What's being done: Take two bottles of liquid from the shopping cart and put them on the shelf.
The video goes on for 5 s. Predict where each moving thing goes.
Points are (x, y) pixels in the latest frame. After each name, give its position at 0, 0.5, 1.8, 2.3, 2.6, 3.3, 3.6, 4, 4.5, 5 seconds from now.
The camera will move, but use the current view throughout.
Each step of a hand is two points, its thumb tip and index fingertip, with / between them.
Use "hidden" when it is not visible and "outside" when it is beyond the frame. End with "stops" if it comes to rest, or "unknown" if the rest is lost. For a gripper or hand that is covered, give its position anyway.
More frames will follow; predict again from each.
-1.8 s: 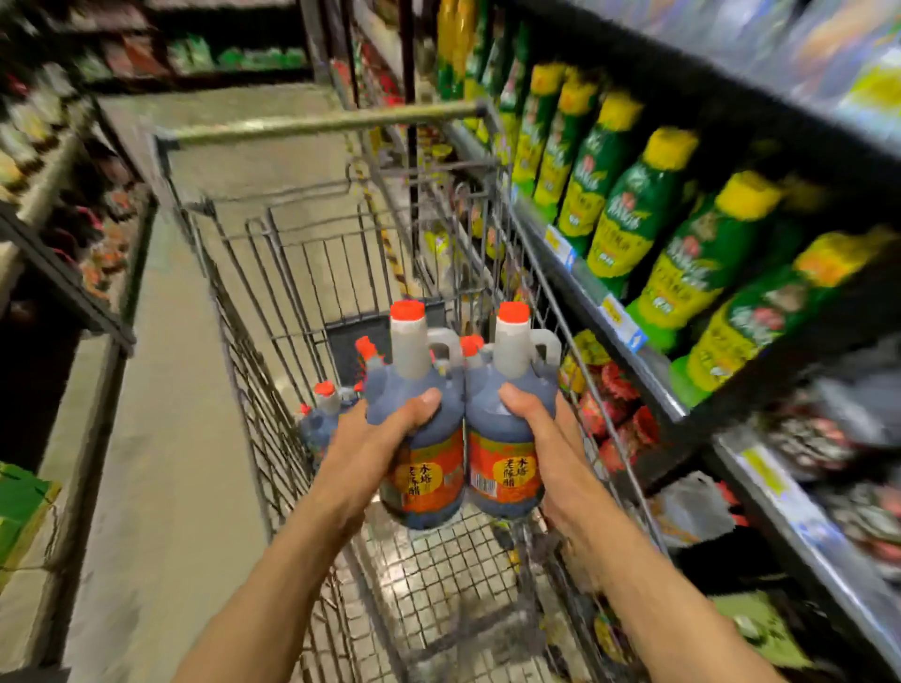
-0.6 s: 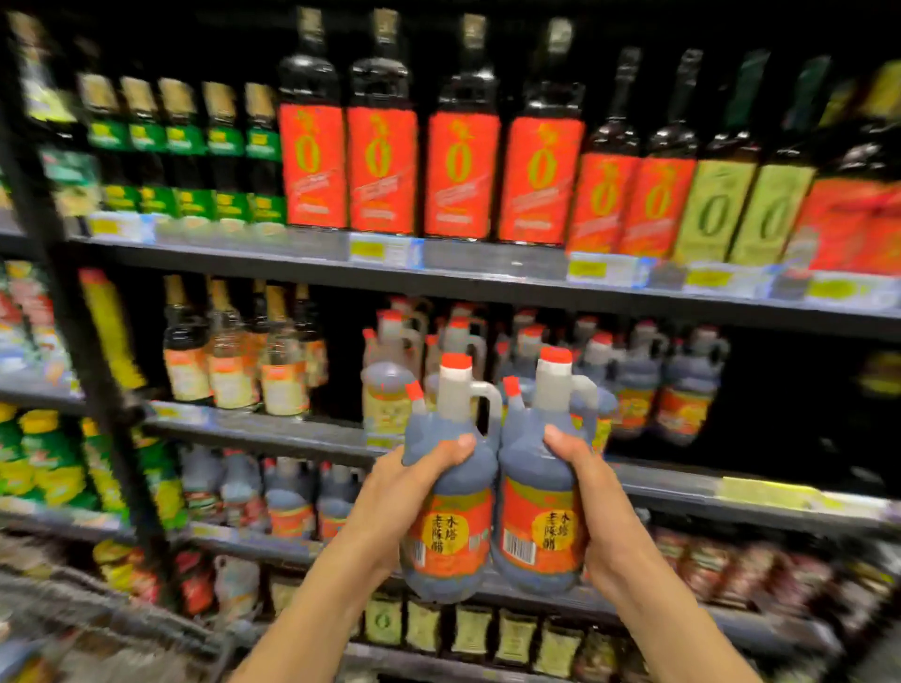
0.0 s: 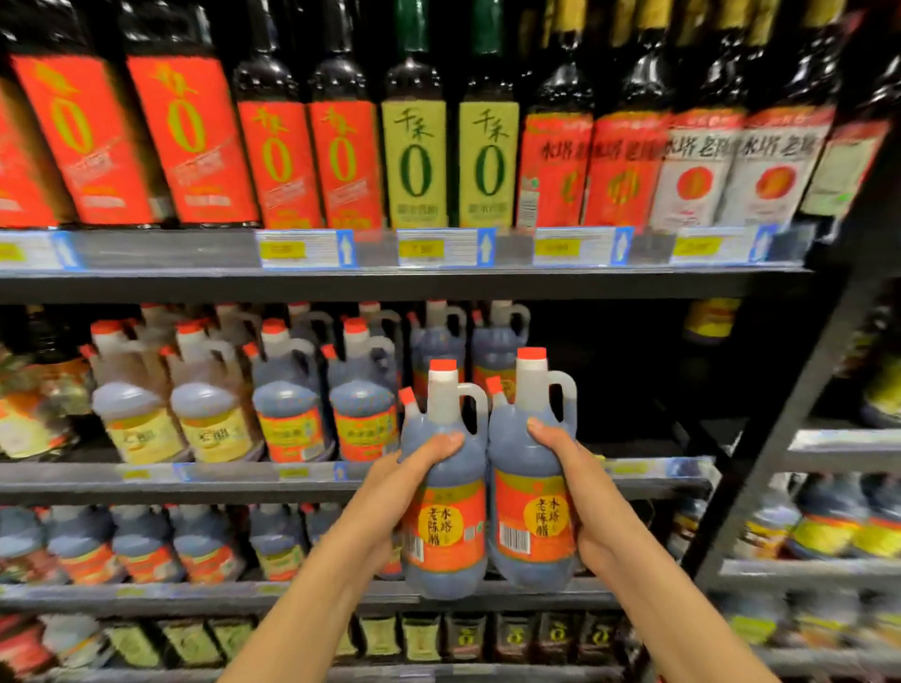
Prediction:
dark vinegar jug with red cap: (443, 486) (462, 421) (457, 401) (458, 397) (455, 395) (438, 395) stops
dark vinegar jug with red cap: (532, 479) (538, 411) (524, 397) (524, 394) (524, 390) (509, 390) stops
left hand: (465, 442)/(467, 449) (486, 373)/(480, 400) (477, 380)/(459, 392) (500, 416)/(438, 400) (493, 416)/(434, 400) (472, 419)/(422, 400) (473, 419)/(413, 394) (475, 416)/(412, 394) (446, 451)/(404, 413) (198, 612)/(205, 522)
right hand: (527, 425)/(513, 422) (524, 360)/(513, 384) (519, 380)/(515, 373) (530, 392)/(540, 375) (509, 395)/(531, 385) (493, 395)/(523, 380) (498, 398)/(525, 384) (498, 396)/(524, 386) (500, 423)/(541, 390) (362, 576)/(433, 501)

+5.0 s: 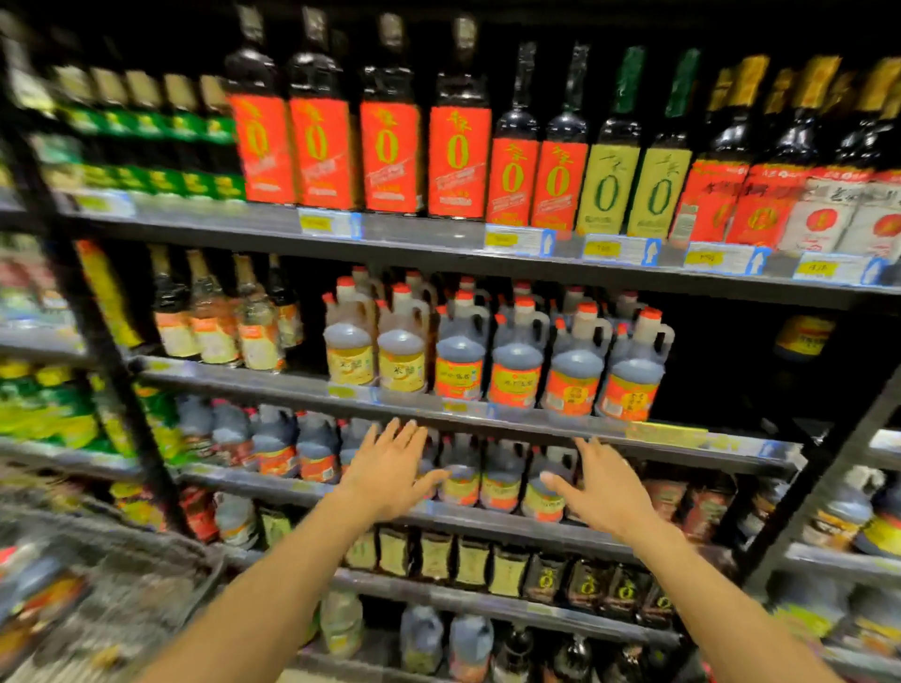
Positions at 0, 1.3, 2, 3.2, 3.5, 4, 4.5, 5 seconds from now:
dark vinegar jug with red cap: hidden outside outside (0, 646) (2, 649) (9, 667) (6, 649) outside
dark vinegar jug with red cap: hidden outside outside (37, 611) (48, 611) (65, 612) (53, 602) (40, 560)
left hand: (449, 463)/(424, 419) outside outside (10, 641)/(14, 635) (16, 656)/outside (48, 659)/(3, 679) (23, 633)/(10, 653) outside
right hand: (540, 469)/(579, 435) outside outside (51, 608)/(35, 607) (61, 618)/(51, 607) (70, 637)/(66, 619) (51, 611)/(55, 601) (30, 564)/(45, 555)

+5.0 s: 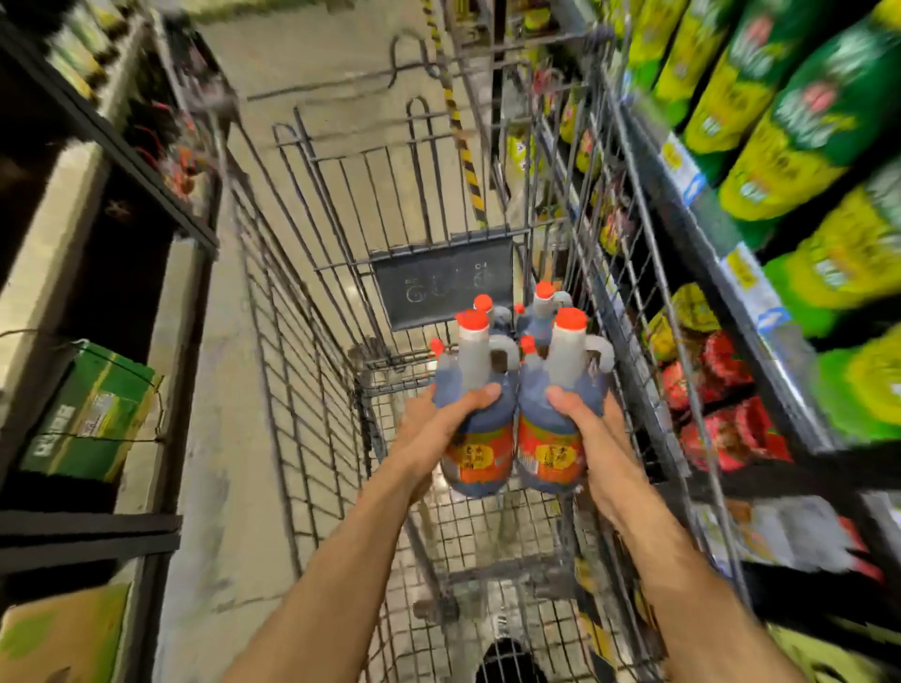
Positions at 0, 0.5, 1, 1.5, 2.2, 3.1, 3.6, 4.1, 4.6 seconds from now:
dark vinegar jug with red cap: (474, 411) (372, 564) hidden hidden hidden hidden hidden hidden hidden
dark vinegar jug with red cap: (558, 408) outside hidden hidden hidden hidden hidden hidden hidden
left hand: (499, 394)/(488, 384) (509, 441)/(510, 346) unknown
right hand: (546, 400)/(562, 368) (775, 492)/(755, 351) unknown

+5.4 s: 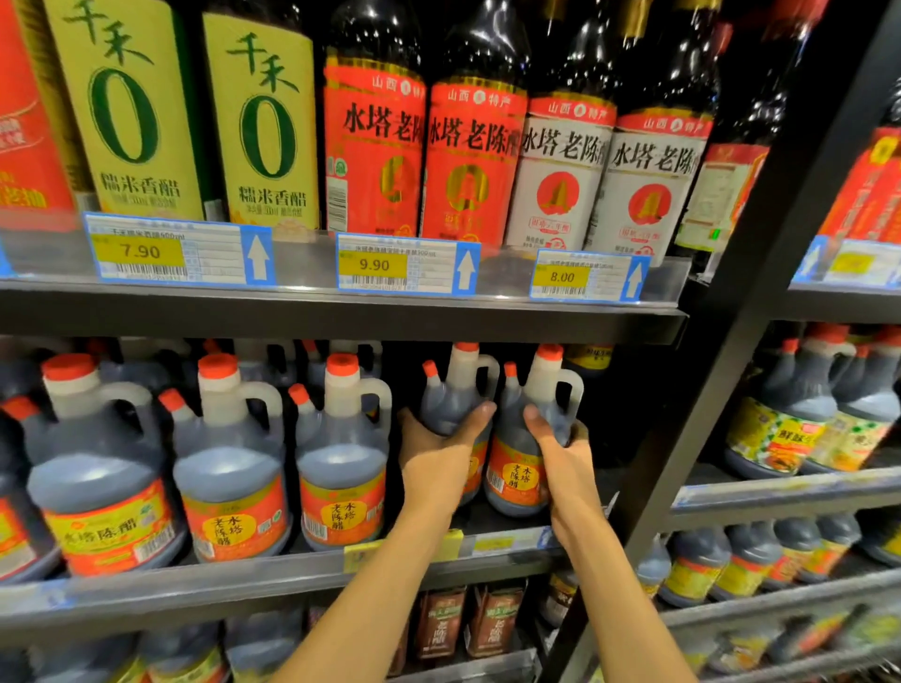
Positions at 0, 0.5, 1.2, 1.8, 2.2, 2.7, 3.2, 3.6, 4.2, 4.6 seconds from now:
dark vinegar jug with red cap: (455, 425) (453, 417) (429, 393) (421, 394) (422, 392) (423, 394) (425, 394) (422, 401) stops
dark vinegar jug with red cap: (527, 437) (526, 430) (499, 401) (493, 398) stops
left hand: (486, 405)/(416, 404) (486, 416)/(411, 416) (459, 392)/(385, 395) (451, 415)/(383, 408) (454, 413)/(381, 408) (453, 412)/(383, 408) (449, 427)/(414, 428) (459, 470)/(437, 476) outside/(253, 612) outside
right hand: (525, 411)/(548, 409) (517, 414)/(546, 418) (484, 375)/(508, 382) (474, 399)/(507, 391) (477, 399)/(509, 389) (474, 398)/(508, 387) (471, 418)/(506, 398) (482, 455)/(513, 425) outside/(471, 567) outside

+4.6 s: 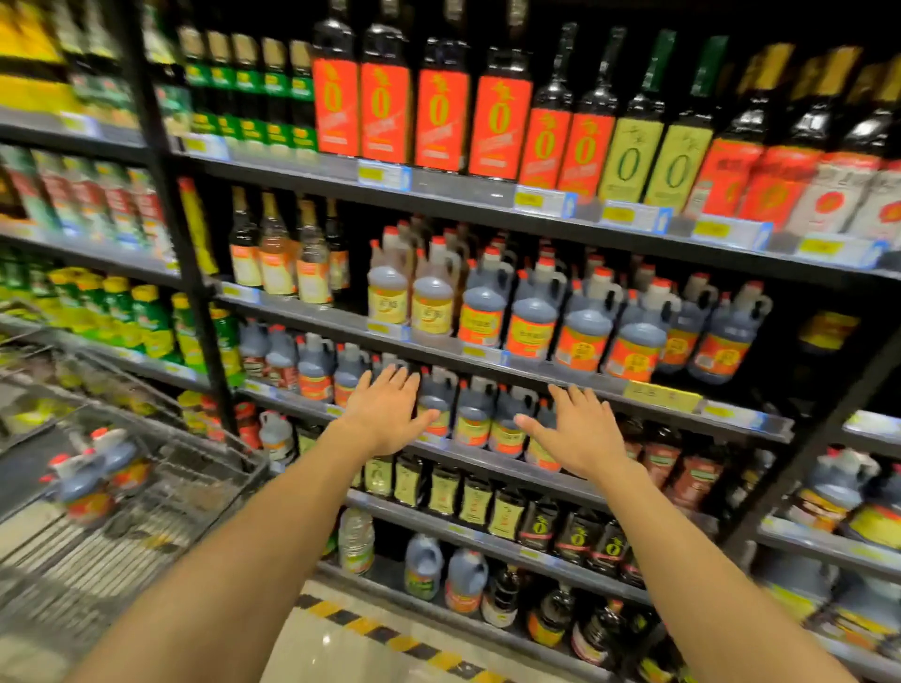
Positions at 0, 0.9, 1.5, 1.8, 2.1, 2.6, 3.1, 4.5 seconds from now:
dark vinegar jug with red cap: (82, 490) (82, 490) (82, 490) (82, 490) (85, 484) (83, 489) (106, 507) (107, 513)
dark vinegar jug with red cap: (122, 462) (122, 462) (122, 462) (122, 462) (121, 461) (123, 473) (146, 488) (150, 485)
left hand: (438, 407)/(416, 368) (29, 420)/outside (11, 406)/outside (60, 439)/(29, 437) (85, 463)/(64, 466) (81, 468)/(71, 472) (108, 487)/(96, 481) (100, 483)/(92, 497)
right hand: (517, 415)/(551, 384) (107, 388)/(138, 359) (55, 394)/(82, 372) (77, 424)/(97, 405) (87, 441)/(107, 433) (103, 451)/(107, 447) (124, 468)/(126, 464) (119, 464)/(127, 464)

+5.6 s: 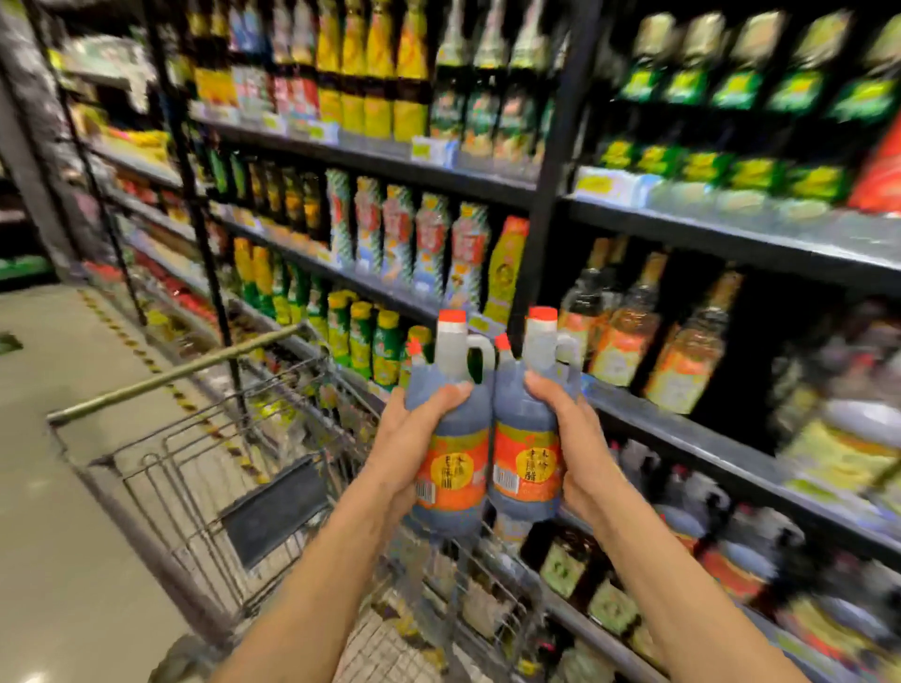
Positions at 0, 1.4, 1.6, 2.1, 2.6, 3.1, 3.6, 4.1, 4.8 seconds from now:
dark vinegar jug with red cap: (450, 430) outside outside outside outside outside outside outside outside
dark vinegar jug with red cap: (532, 423) hidden hidden hidden outside outside outside outside outside

